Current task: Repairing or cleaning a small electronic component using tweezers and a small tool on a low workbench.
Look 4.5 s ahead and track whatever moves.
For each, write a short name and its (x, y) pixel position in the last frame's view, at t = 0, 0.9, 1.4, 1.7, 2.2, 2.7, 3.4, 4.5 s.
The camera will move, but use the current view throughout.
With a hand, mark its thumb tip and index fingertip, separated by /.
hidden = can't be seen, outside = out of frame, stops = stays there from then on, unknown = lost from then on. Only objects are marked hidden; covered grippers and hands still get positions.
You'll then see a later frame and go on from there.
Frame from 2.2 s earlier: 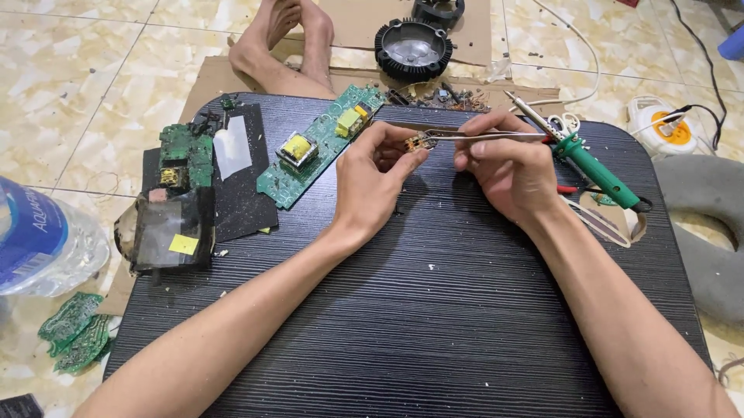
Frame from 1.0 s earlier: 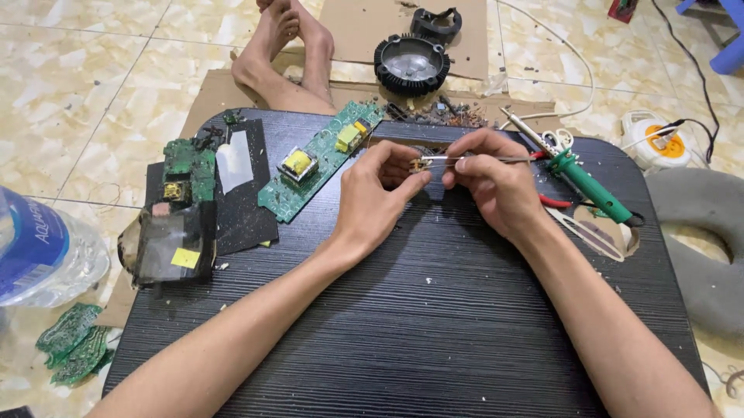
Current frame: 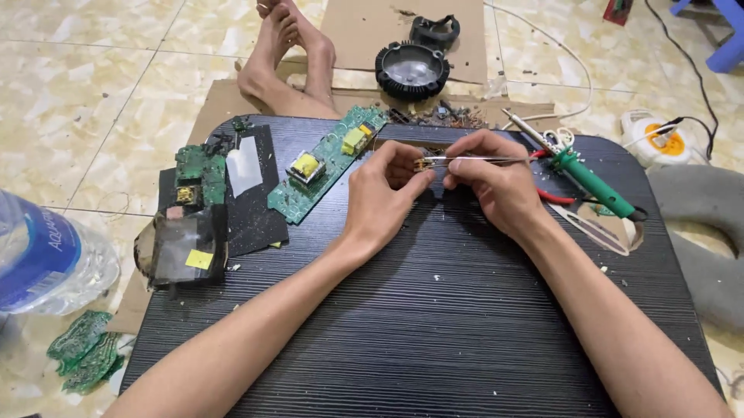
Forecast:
small copper-wound transformer: (423, 164) (424, 159) (429, 145) (430, 152) (427, 159) (426, 164) (424, 157) (436, 162)
metal tweezers: (479, 159) (479, 156) (480, 139) (482, 148) (484, 155) (482, 158) (496, 164) (479, 153)
left hand: (432, 176)/(420, 159) (429, 174)/(416, 161) (438, 157)/(421, 146) (436, 166)/(420, 155) (433, 172)/(420, 160) (434, 176)/(420, 162) (430, 164)/(416, 154) (449, 173)/(434, 156)
right hand: (452, 169)/(449, 150) (451, 163)/(448, 146) (453, 146)/(451, 132) (453, 155)/(451, 137) (462, 160)/(459, 145) (461, 162)/(458, 148) (492, 142)/(485, 159) (438, 166)/(440, 155)

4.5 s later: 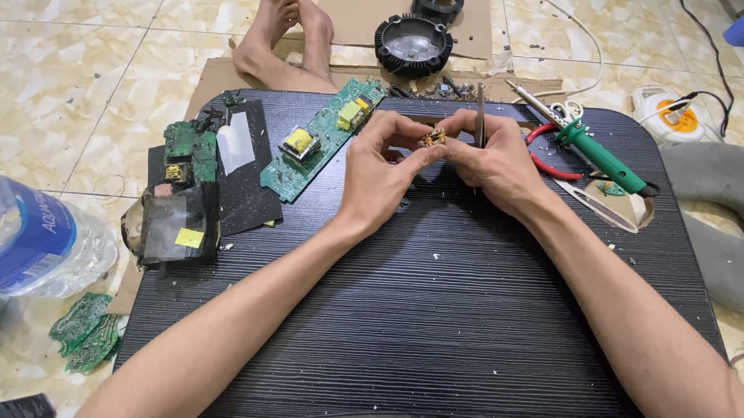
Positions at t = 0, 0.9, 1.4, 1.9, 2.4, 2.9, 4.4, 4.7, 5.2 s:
metal tweezers: (480, 128) (478, 128) (475, 128) (484, 126) (489, 133) (483, 119) (492, 119) (493, 113) (518, 130)
left hand: (447, 148)/(431, 131) (447, 148)/(427, 134) (444, 147)/(425, 134) (434, 138)/(418, 126) (434, 148)/(419, 135) (429, 141)/(417, 130) stops
right hand: (436, 143)/(439, 131) (436, 144)/(437, 134) (434, 146)/(436, 136) (447, 135)/(448, 125) (533, 78)/(474, 119) (467, 122)/(474, 108) (466, 123)/(473, 112) (469, 110)/(475, 102) (520, 100)/(502, 96)

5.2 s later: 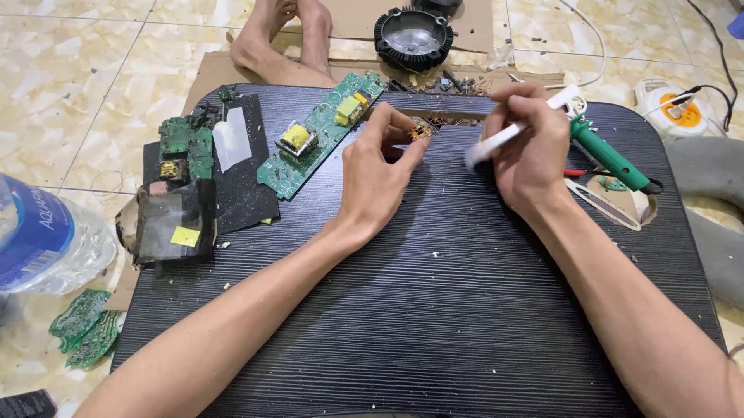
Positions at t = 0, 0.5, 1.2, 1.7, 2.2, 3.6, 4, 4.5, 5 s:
small copper-wound transformer: (420, 132) (426, 135) (427, 133) (429, 139) (426, 136) (425, 139) (420, 137) (426, 138) (431, 146)
metal tweezers: (517, 128) (510, 128) (469, 133) (537, 114) (494, 121) (522, 135) (497, 136) (508, 133) (518, 121)
left hand: (427, 140)/(414, 129) (433, 141)/(420, 130) (436, 143)/(423, 130) (437, 150)/(419, 138) (429, 147)/(415, 137) (429, 149)/(415, 138) (422, 147)/(410, 139) (429, 146)/(421, 138) (437, 157)/(424, 151)
right hand: (519, 98)/(501, 93) (487, 95)/(482, 86) (446, 121)/(434, 119) (520, 78)/(523, 74) (464, 113)/(458, 102) (511, 90)/(512, 85) (460, 120)/(510, 44) (485, 94)/(477, 92) (487, 81)/(488, 73)

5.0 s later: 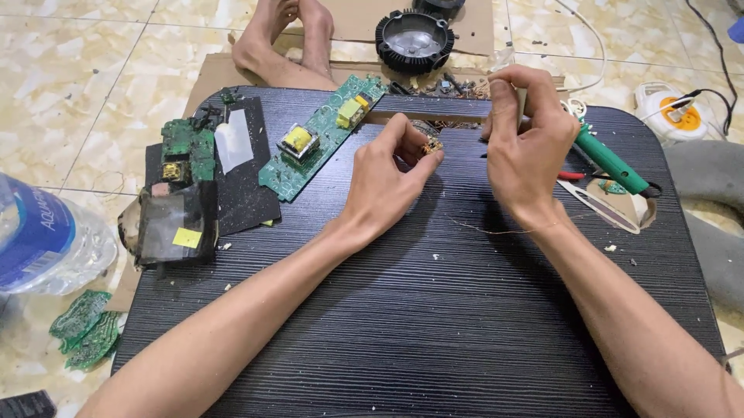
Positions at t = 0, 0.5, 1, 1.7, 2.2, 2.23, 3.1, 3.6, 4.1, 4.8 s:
small copper-wound transformer: (431, 146) (425, 159) (418, 144) (418, 148) (422, 150) (423, 149) (417, 136) (416, 135) (422, 131) (431, 140)
metal tweezers: (518, 122) (508, 132) (503, 129) (525, 130) (471, 144) (481, 141) (505, 170) (472, 146) (473, 151) (500, 150)
left hand: (438, 157)/(425, 151) (424, 169)/(421, 157) (423, 155)/(411, 149) (420, 161)/(417, 151) (423, 161)/(418, 152) (424, 160)/(418, 151) (423, 143)/(409, 135) (422, 144)/(410, 137) (429, 138)/(418, 139) (424, 144)/(437, 129)
right hand: (488, 81)/(489, 74) (479, 91)/(475, 84) (478, 111)/(492, 73) (517, 98)/(510, 69) (445, 134)/(430, 127) (455, 127)/(441, 119) (500, 118)/(502, 99) (458, 158)/(432, 165) (441, 139)/(422, 125) (463, 129)/(487, 127)

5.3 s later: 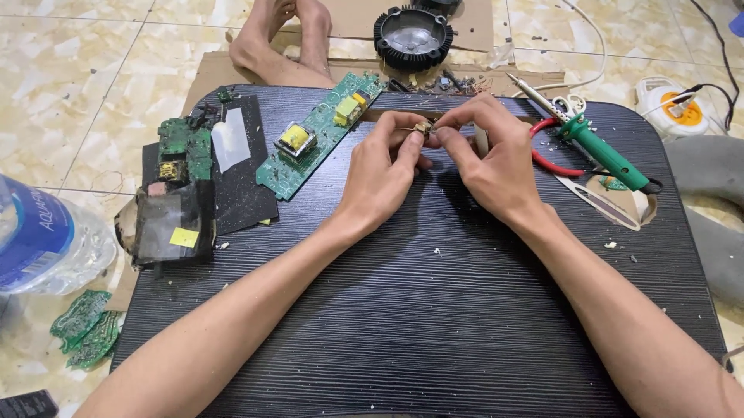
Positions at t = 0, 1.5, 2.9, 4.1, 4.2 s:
metal tweezers: (481, 144) (464, 146) (463, 148) (474, 163) (476, 163)
left hand: (413, 136)/(426, 122) (442, 146)/(429, 126) (429, 132)/(415, 119) (429, 133)/(419, 108) (427, 133)/(418, 106)
right hand: (443, 126)/(437, 125) (432, 147)/(429, 139) (423, 158)/(421, 125) (432, 151)/(427, 140) (433, 158)/(425, 145)

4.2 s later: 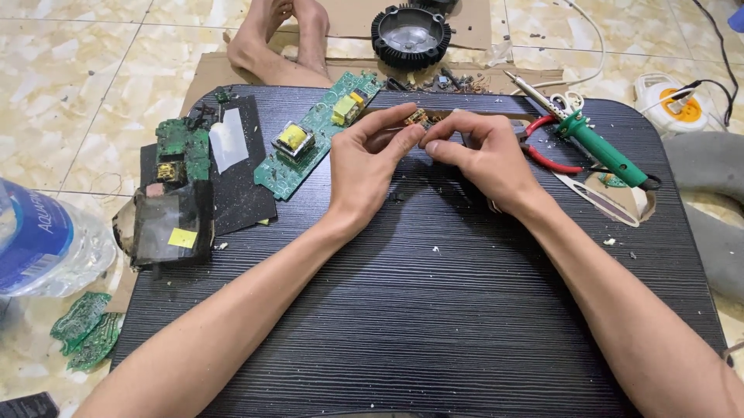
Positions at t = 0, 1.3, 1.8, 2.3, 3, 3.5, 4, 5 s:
small copper-wound transformer: (416, 118) (410, 121) (418, 125) (439, 139) (440, 133) (424, 130) stops
metal tweezers: (474, 160) (471, 186) (475, 171) (501, 142) (463, 149) (449, 159) (470, 141) (490, 107)
left hand: (425, 130)/(415, 104) (408, 133)/(406, 111) (421, 133)/(416, 116) (438, 150)/(440, 128) (435, 138)/(440, 131) (414, 122)/(417, 126) (419, 122)/(423, 125) (426, 135)/(416, 120)
right hand: (431, 155)/(423, 142) (446, 112)/(460, 175) (478, 85)/(439, 90) (542, 62)/(479, 90) (492, 80)/(463, 127) (468, 92)/(441, 133) (514, 79)/(470, 119) (478, 100)/(484, 99)

